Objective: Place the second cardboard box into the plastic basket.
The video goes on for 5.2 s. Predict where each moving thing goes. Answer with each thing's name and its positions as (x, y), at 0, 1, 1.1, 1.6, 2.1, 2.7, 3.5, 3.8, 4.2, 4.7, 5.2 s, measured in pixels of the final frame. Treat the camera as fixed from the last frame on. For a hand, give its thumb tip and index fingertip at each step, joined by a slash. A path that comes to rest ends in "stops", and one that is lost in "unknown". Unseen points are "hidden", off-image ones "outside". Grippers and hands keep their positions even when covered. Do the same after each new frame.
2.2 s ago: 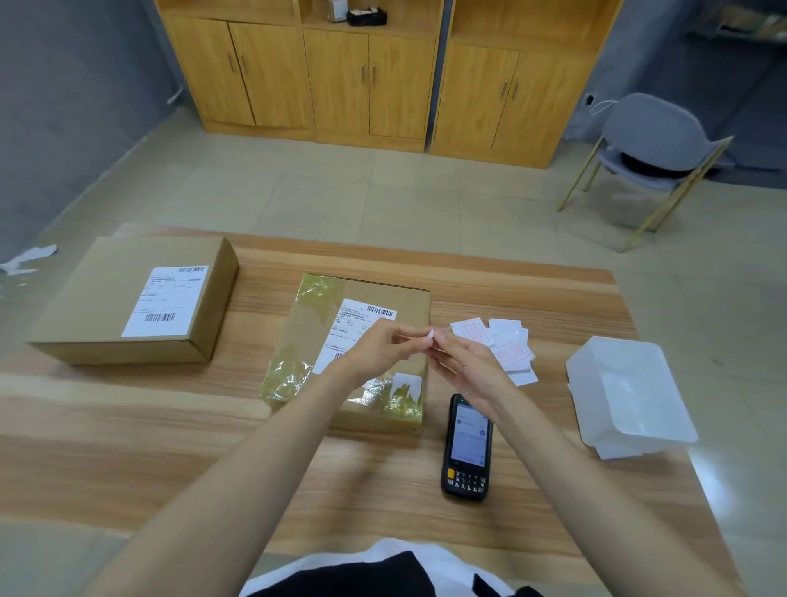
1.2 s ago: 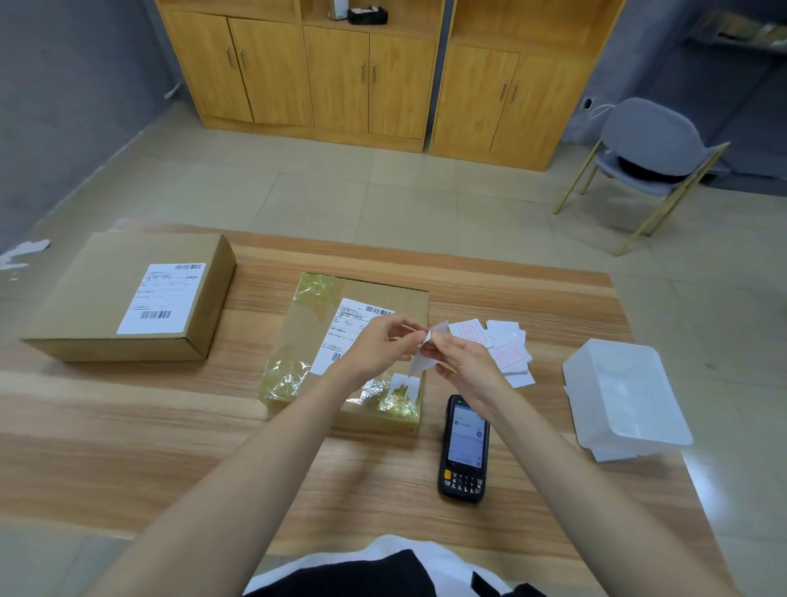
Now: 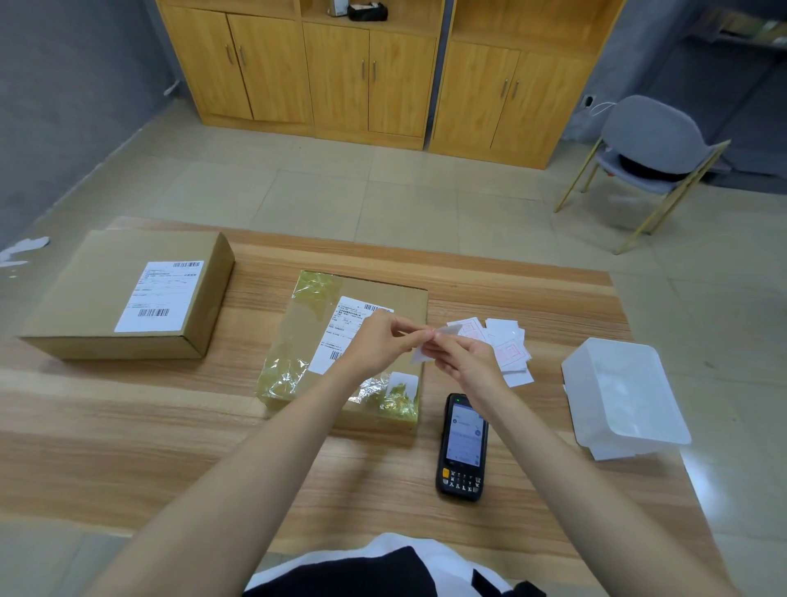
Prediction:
white sticker with bold red characters: (434, 338) (436, 332) (436, 332) (436, 335) (434, 341) (436, 329) (429, 350) (429, 351) (423, 325) (432, 323) (442, 328)
left hand: (433, 332)/(439, 333) (432, 329)/(437, 330) (431, 328)/(439, 328) (430, 332)/(436, 332) (426, 331)/(436, 335) (429, 336)/(438, 326) (430, 333)/(440, 331) (436, 335)/(442, 339) (407, 308)/(412, 312) (425, 327)/(432, 317) (430, 326)/(443, 320)
right hand: (434, 333)/(423, 335) (434, 326)/(425, 330) (434, 326)/(424, 330) (432, 328)/(421, 334) (430, 329)/(422, 343) (433, 326)/(429, 326) (432, 329)/(424, 334) (435, 334)/(425, 343) (407, 354)/(419, 342) (434, 321)/(423, 322) (435, 327)/(426, 326)

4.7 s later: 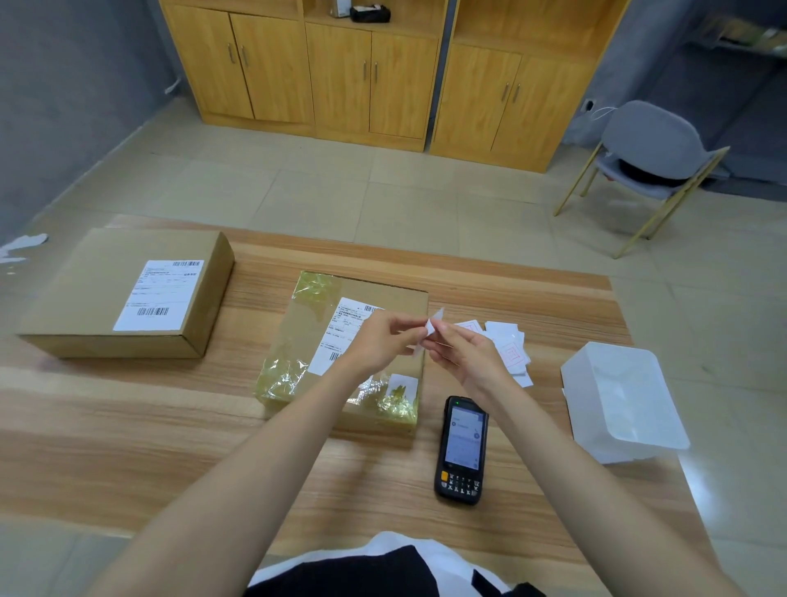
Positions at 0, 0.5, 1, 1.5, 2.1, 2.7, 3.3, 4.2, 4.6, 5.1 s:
white sticker with bold red characters: (433, 325) (442, 330) (441, 331) (451, 325) (452, 326) (446, 320) (444, 324) (426, 319) (428, 312) (427, 311)
left hand: (425, 329)/(433, 320) (431, 328)/(443, 323) (431, 329)/(442, 326) (433, 325)/(446, 323) (432, 326)/(447, 322) (430, 319)/(446, 337) (428, 319)/(447, 332) (419, 325)/(401, 286) (419, 324)/(417, 318) (418, 320)/(419, 322)
right hand: (435, 324)/(424, 325) (435, 329)/(426, 328) (432, 331)/(423, 331) (434, 325)/(424, 327) (433, 326)/(425, 327) (433, 323)/(425, 334) (434, 321)/(429, 328) (426, 338)/(421, 339) (430, 335)/(423, 344) (426, 330)/(420, 345)

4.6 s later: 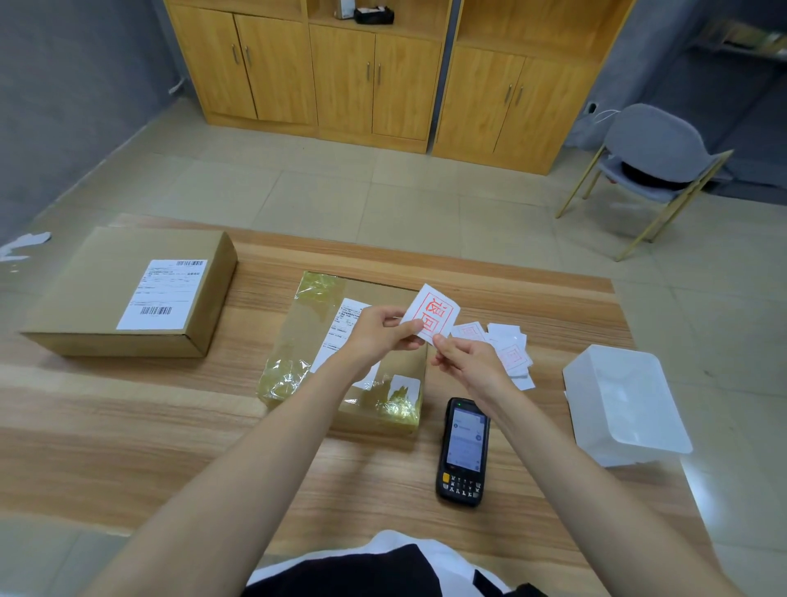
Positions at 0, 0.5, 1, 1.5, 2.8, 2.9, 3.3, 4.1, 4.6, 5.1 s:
white sticker with bold red characters: (430, 314) (430, 313) (429, 304) (427, 313) (533, 351) stops
white sticker with faint red print: (469, 332) (469, 332) (469, 332) (469, 332) (478, 314) (480, 305) (489, 282) (461, 295) (470, 305) (492, 317)
left hand: (422, 325)/(420, 319) (421, 321)/(421, 324) (425, 326)/(423, 318) (434, 344)/(424, 327) (447, 335)/(440, 327) (449, 329)/(443, 323) (458, 298)/(467, 295) (447, 319)/(432, 289) (455, 319)/(418, 282) (474, 310)/(482, 311)
right hand: (433, 336)/(426, 346) (429, 331)/(423, 347) (436, 323)/(421, 330) (434, 340)/(427, 339) (465, 334)/(462, 341) (472, 322)/(470, 326) (471, 319)/(474, 319) (480, 303)/(468, 307) (470, 305)/(469, 315) (470, 310)/(463, 317)

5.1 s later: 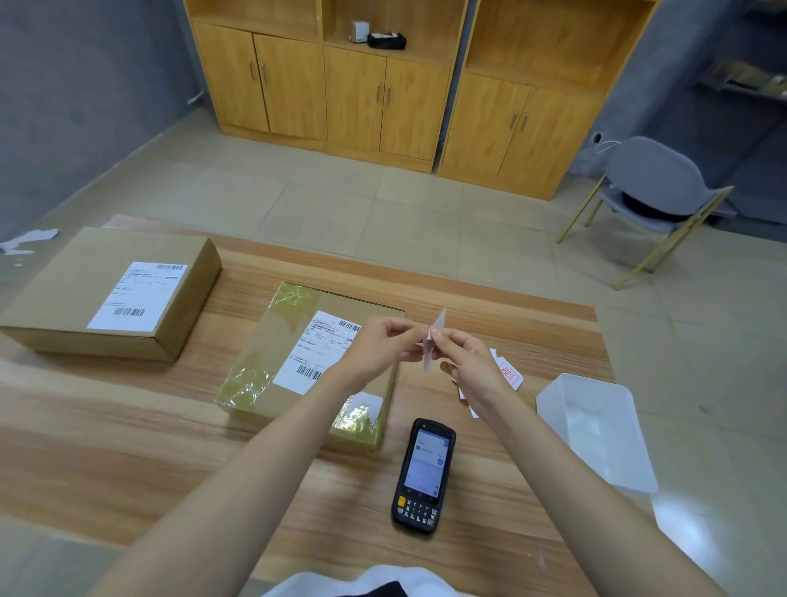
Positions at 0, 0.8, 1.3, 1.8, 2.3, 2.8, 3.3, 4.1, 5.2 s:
white sticker with faint red print: (434, 338) (467, 344) (481, 381) (464, 389) (371, 390) (346, 410) (354, 416) (347, 383) (355, 416)
translucent sticker backing paper: hidden (513, 361) (596, 446) (603, 437) hidden hidden hidden hidden hidden
left hand: (431, 331)/(440, 332) (436, 337)/(443, 343) (460, 364)/(463, 355) (448, 369)/(447, 360) (359, 390)/(354, 373) (326, 419)/(337, 376) (340, 423)/(343, 379) (351, 389)/(359, 379) (340, 407)/(323, 388)
right hand: (429, 330)/(420, 337) (534, 369)/(527, 381) (611, 448)/(605, 452) (455, 411)/(483, 360) (384, 379)/(376, 372) (363, 419)/(366, 395) (369, 424)/(387, 401) (356, 383)/(380, 352) (375, 422)/(377, 401)

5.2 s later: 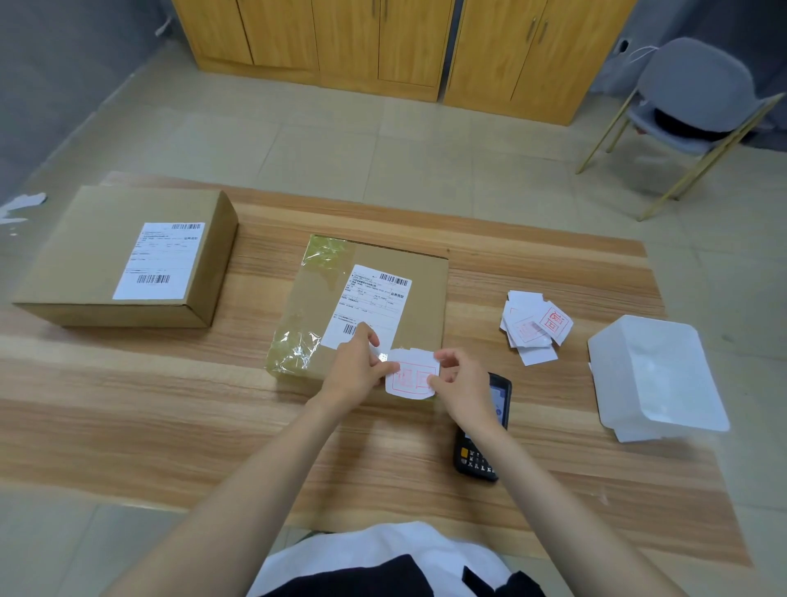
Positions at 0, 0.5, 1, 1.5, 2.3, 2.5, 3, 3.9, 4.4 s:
cardboard box with yellow tape: (362, 314) (362, 314) (362, 314) (362, 314) (251, 275) (98, 326) outside outside outside
white sticker with faint red print: (412, 374) (412, 375) (408, 372) (412, 376) (333, 325) (215, 357) outside outside outside
left hand: (395, 366)/(376, 347) (398, 363)/(377, 351) (401, 390)/(394, 361) (341, 365)/(311, 315) (213, 355)/(150, 326) (67, 433)/outside outside outside outside
right hand: (434, 379)/(433, 357) (431, 377)/(433, 360) (413, 382)/(421, 343) (434, 381)/(453, 345) (313, 344)/(329, 283) (194, 382)/(213, 289) outside outside outside

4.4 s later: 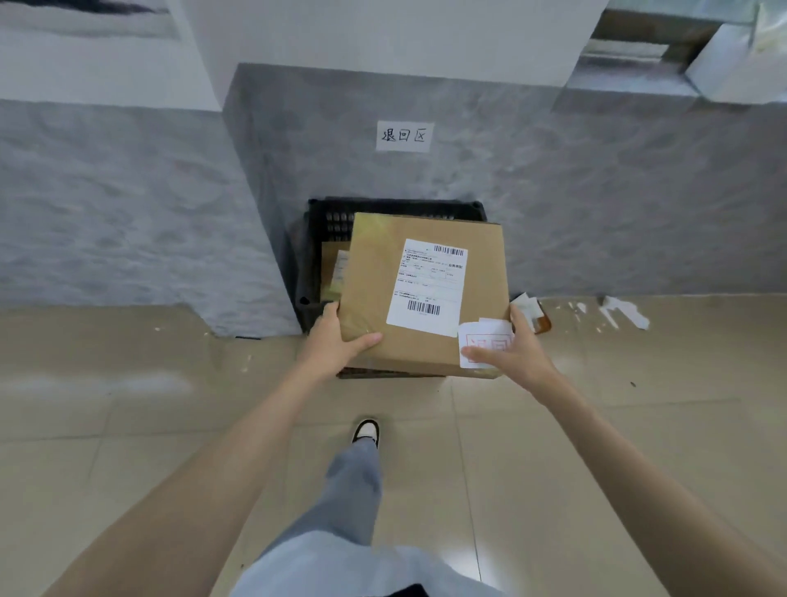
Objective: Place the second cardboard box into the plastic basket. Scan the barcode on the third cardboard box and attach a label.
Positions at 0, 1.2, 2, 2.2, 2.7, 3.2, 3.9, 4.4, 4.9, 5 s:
cardboard box with yellow tape: (424, 293) (429, 259) (427, 256) (427, 256) (427, 256) hidden hidden hidden hidden hidden
white sticker with faint red print: (486, 345) (462, 285) (460, 287) (460, 287) (460, 287) hidden hidden hidden hidden hidden
left hand: (383, 332)/(343, 299) (409, 289)/(384, 275) (433, 258)/(411, 239) (467, 264)/(457, 240) (669, 431)/(684, 389) unknown
right hand: (462, 353)/(493, 307) (453, 294)/(469, 268) (471, 266)/(497, 243) (506, 279)/(547, 262) (720, 524)/outside unknown

